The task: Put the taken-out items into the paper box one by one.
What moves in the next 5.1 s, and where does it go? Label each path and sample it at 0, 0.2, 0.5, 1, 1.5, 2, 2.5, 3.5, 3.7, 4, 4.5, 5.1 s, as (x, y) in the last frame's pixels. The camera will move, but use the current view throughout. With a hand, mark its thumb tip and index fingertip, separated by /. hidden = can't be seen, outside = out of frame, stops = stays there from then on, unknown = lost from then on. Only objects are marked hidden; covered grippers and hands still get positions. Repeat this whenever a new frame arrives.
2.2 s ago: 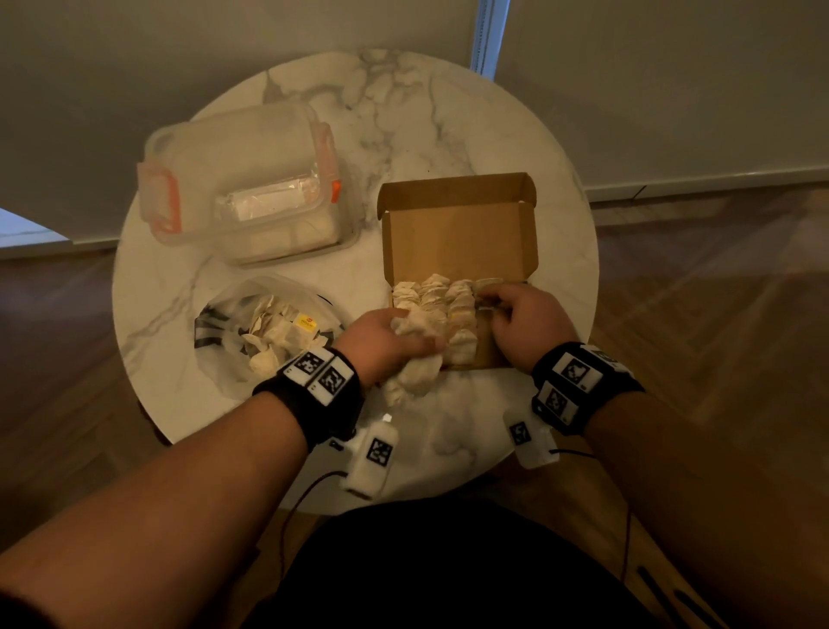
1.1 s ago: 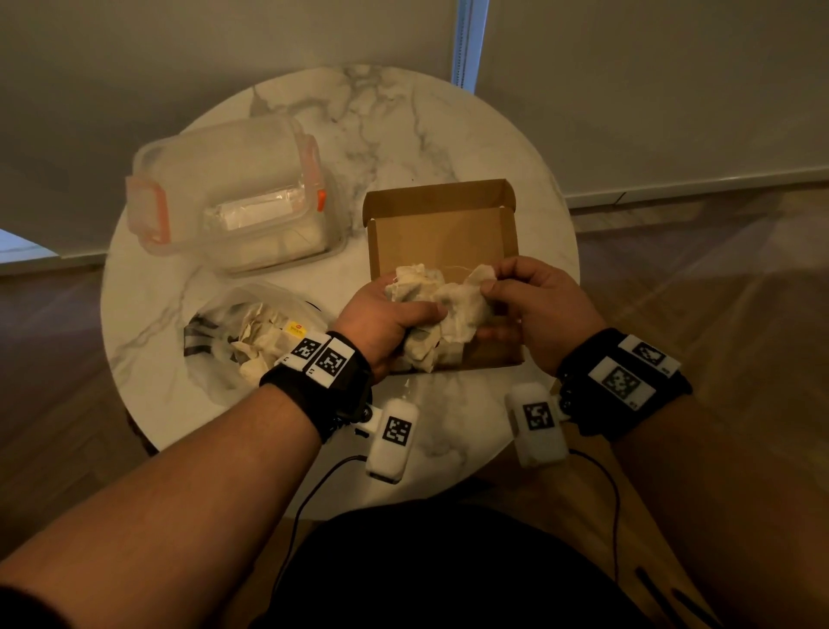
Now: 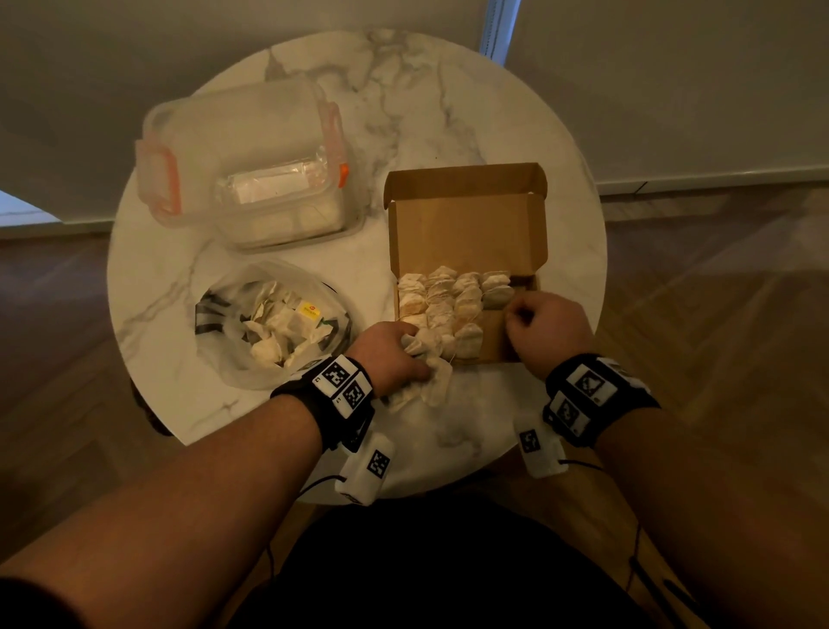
bunch of white tea bags: (427, 366) (428, 367) (431, 358) (414, 276) (435, 287) (416, 343) (423, 358) (422, 358) (423, 359) (426, 348) (457, 302) (423, 346)
white tea bag: hidden hidden hidden (448, 283) (472, 301) (547, 260) (498, 303) (489, 289) (492, 293) (493, 293) hidden hidden
white tea bag: hidden hidden hidden hidden hidden hidden hidden hidden hidden hidden (488, 285) (501, 302)
left hand: (431, 372)/(426, 351) (431, 372)/(425, 354) (437, 365)/(432, 343) (439, 294)/(439, 257) (465, 293)/(467, 275) (439, 349)/(427, 330) (429, 383)/(421, 363) (420, 382)/(418, 363) (420, 383)/(417, 363) (452, 355)/(438, 338) (487, 280)/(491, 281) (427, 360)/(417, 355)
right hand: (514, 312)/(505, 310) (492, 324)/(484, 310) (497, 319)/(481, 294) (487, 316)/(477, 313) (485, 311)/(470, 288) (563, 260)/(558, 251) (500, 302)/(495, 295) (490, 321)/(485, 308) (488, 326)/(478, 308) (500, 312)/(483, 296) (505, 293)/(495, 263) (510, 296)/(506, 295)

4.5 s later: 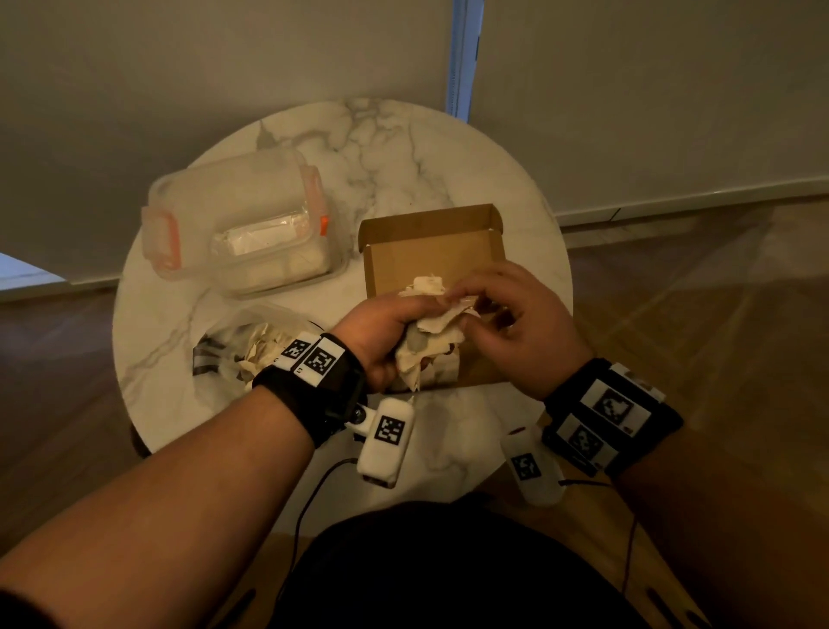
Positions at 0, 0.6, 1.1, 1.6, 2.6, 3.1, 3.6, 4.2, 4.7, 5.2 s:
bunch of white tea bags: (426, 331) (404, 375) (407, 387) (409, 385) (415, 317) (408, 328) (414, 375) (416, 385) (416, 385) (412, 364)
white tea bag: (448, 314) (469, 329) (463, 333) (467, 333) hidden hidden (465, 325) hidden hidden hidden
white tea bag: hidden hidden hidden hidden (437, 321) (461, 299) (486, 338) (463, 335) (464, 331) hidden
left hand: (449, 310)/(458, 311) (408, 388)/(400, 384) (410, 396)/(400, 391) (413, 396)/(402, 394) (429, 308)/(435, 294) (421, 317)/(420, 307) (413, 388)/(411, 386) (414, 400)/(414, 388) (414, 398)/(410, 396) (418, 356)/(422, 335)
right hand: (465, 320)/(452, 294) (478, 323)/(476, 322) (468, 323)/(466, 319) (472, 363)/(458, 360) (444, 303)/(456, 315) (469, 295)/(477, 288) (500, 326)/(493, 320) (481, 328)/(469, 316) (469, 364)/(453, 351) (466, 329)/(462, 327)

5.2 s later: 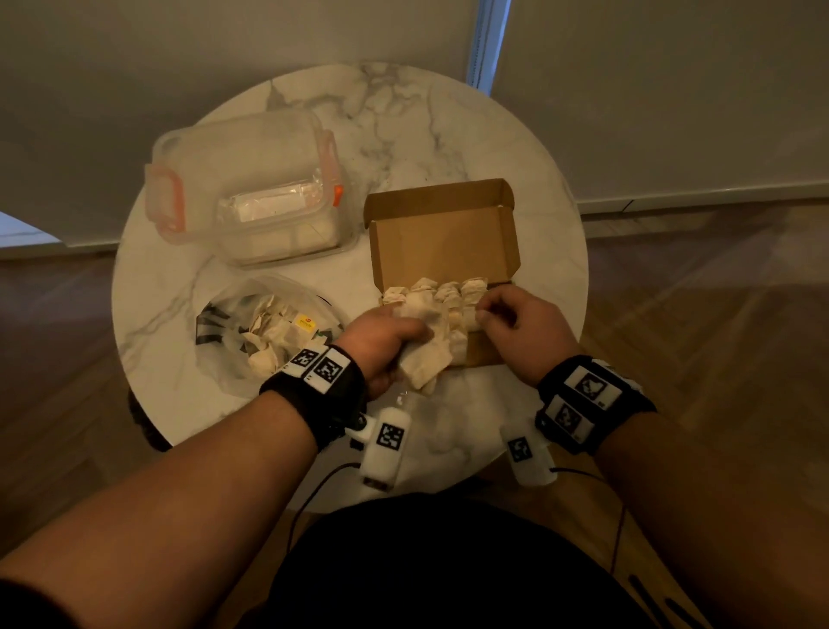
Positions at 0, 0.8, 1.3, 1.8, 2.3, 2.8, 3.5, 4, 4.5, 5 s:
bunch of white tea bags: (424, 345) (418, 308) (422, 365) (421, 365) (421, 364) (419, 278) (386, 323) (425, 310) (420, 362) (419, 357)
white tea bag: hidden (494, 295) (478, 324) (477, 323) (477, 315) (477, 319) (478, 325) hidden hidden hidden
white tea bag: hidden hidden hidden hidden hidden (450, 292) (547, 262) (487, 307) (476, 328) (480, 337)
left hand: (431, 336)/(435, 315) (433, 315)/(420, 290) (421, 380)/(423, 367) (420, 382)/(423, 364) (421, 379)/(419, 366) (440, 289)/(438, 266) (403, 326)/(397, 307) (443, 324)/(438, 308) (418, 379)/(415, 375) (419, 377)/(414, 370)
right hand: (481, 312)/(477, 310) (505, 291)/(503, 288) (482, 315)/(478, 312) (490, 339)/(479, 341) (484, 346)/(460, 334) (448, 306)/(456, 304) (557, 261)/(564, 243) (503, 308)/(502, 303) (487, 321)/(483, 317) (481, 347)/(480, 353)

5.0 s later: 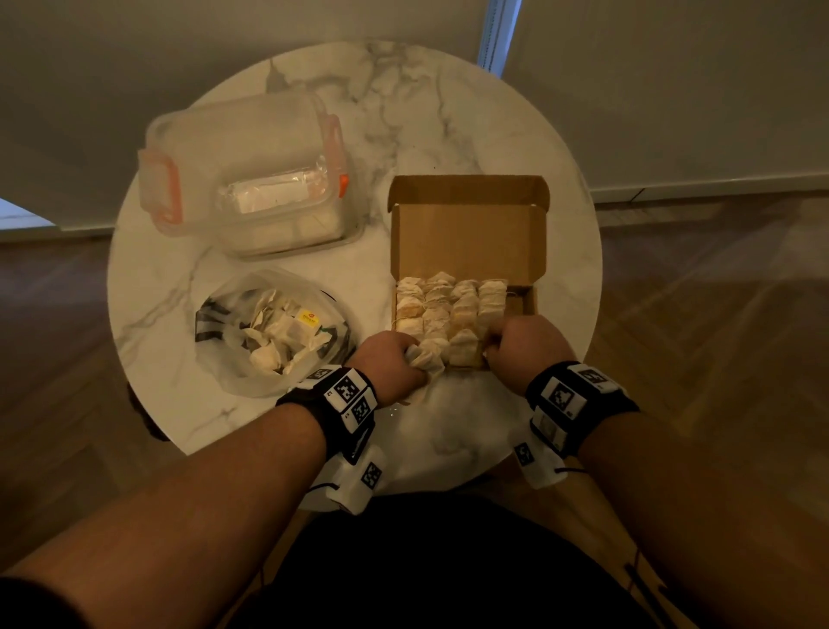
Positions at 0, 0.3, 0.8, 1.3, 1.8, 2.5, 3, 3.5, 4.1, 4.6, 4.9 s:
bunch of white tea bags: (426, 357) (424, 357) (425, 360) (426, 362) (428, 358) (431, 357) (437, 330) (424, 293) (437, 370) stops
white tea bag: (490, 336) (498, 360) (501, 356) (504, 352) (490, 329) (488, 316) hidden hidden hidden hidden hidden
white tea bag: hidden hidden hidden hidden hidden hidden (463, 330) (481, 295) (496, 337) (491, 326) (494, 325)
left hand: (426, 377)/(421, 370) (425, 373)/(415, 369) (428, 372)/(415, 372) (430, 373)/(419, 373) (430, 374)/(420, 370) (433, 375)/(420, 375) (442, 336)/(451, 311) (437, 298)/(438, 273) (431, 386)/(436, 374) stops
right hand: (491, 347)/(490, 352) (511, 351)/(489, 337) (514, 351)/(510, 354) (515, 335)/(505, 335) (502, 309)/(491, 302) (498, 356)/(480, 333) (487, 316)/(482, 319) (496, 293)/(503, 292) (500, 328)/(499, 322) (494, 321)/(499, 313) (493, 349)/(489, 346)

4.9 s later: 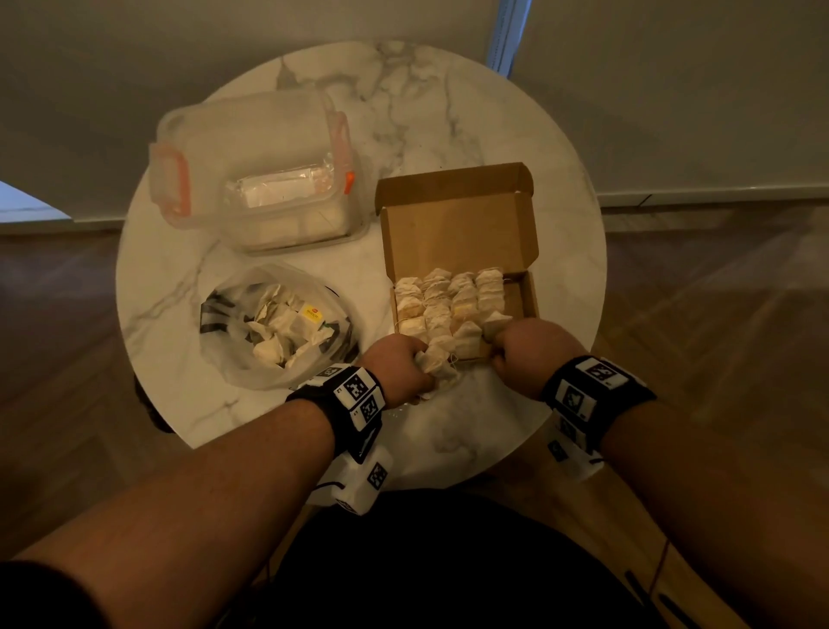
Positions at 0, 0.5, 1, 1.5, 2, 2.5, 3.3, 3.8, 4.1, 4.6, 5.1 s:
bunch of white tea bags: (437, 363) (436, 360) (434, 362) (441, 315) (434, 366) (432, 361) (430, 361) (432, 361) (430, 361) (428, 363) (449, 319)
white tea bag: hidden hidden hidden (470, 303) (512, 325) (509, 319) (492, 332) (494, 328) (495, 323) (496, 326) hidden
left hand: (433, 382)/(431, 375) (430, 379)/(431, 373) (431, 380)/(430, 371) (468, 316)/(469, 291) (445, 378)/(440, 354) (434, 378)/(434, 359) (432, 375)/(431, 359) (433, 378)/(430, 367) (431, 378)/(425, 372) (436, 381)/(432, 368) (472, 321)/(482, 297)
right hand: (495, 349)/(491, 345) (504, 356)/(482, 344) (503, 352)/(478, 339) (473, 310)/(477, 309) (515, 320)/(521, 323) (512, 311)/(525, 330) (481, 341)/(498, 361) (480, 354)/(486, 359) (480, 351)/(483, 351) (489, 356)/(481, 350) (480, 319)/(479, 307)

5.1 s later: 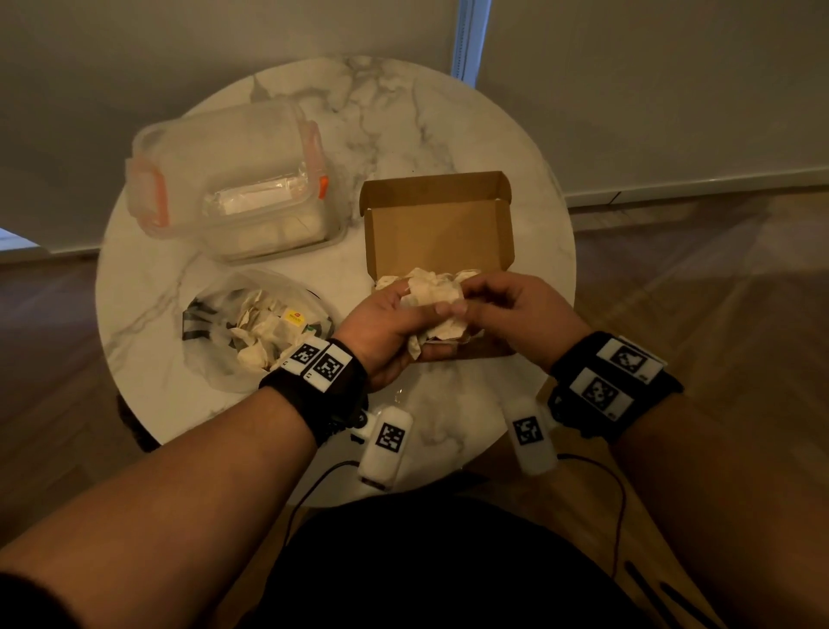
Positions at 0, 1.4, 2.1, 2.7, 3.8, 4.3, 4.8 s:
bunch of white tea bags: (425, 309) (418, 361) (419, 359) (419, 348) (409, 338) stops
white tea bag: (448, 307) (477, 338) (474, 332) (475, 327) hidden hidden hidden
left hand: (447, 308)/(455, 286) (422, 369)/(416, 350) (423, 361)/(413, 348) (432, 357)/(420, 353) (412, 358)/(413, 348) stops
right hand: (453, 305)/(453, 295) (480, 333)/(473, 332) (477, 369)/(473, 356) (480, 355)/(467, 343) (492, 310)/(485, 307) (478, 330)/(465, 318) (473, 359)/(463, 349)

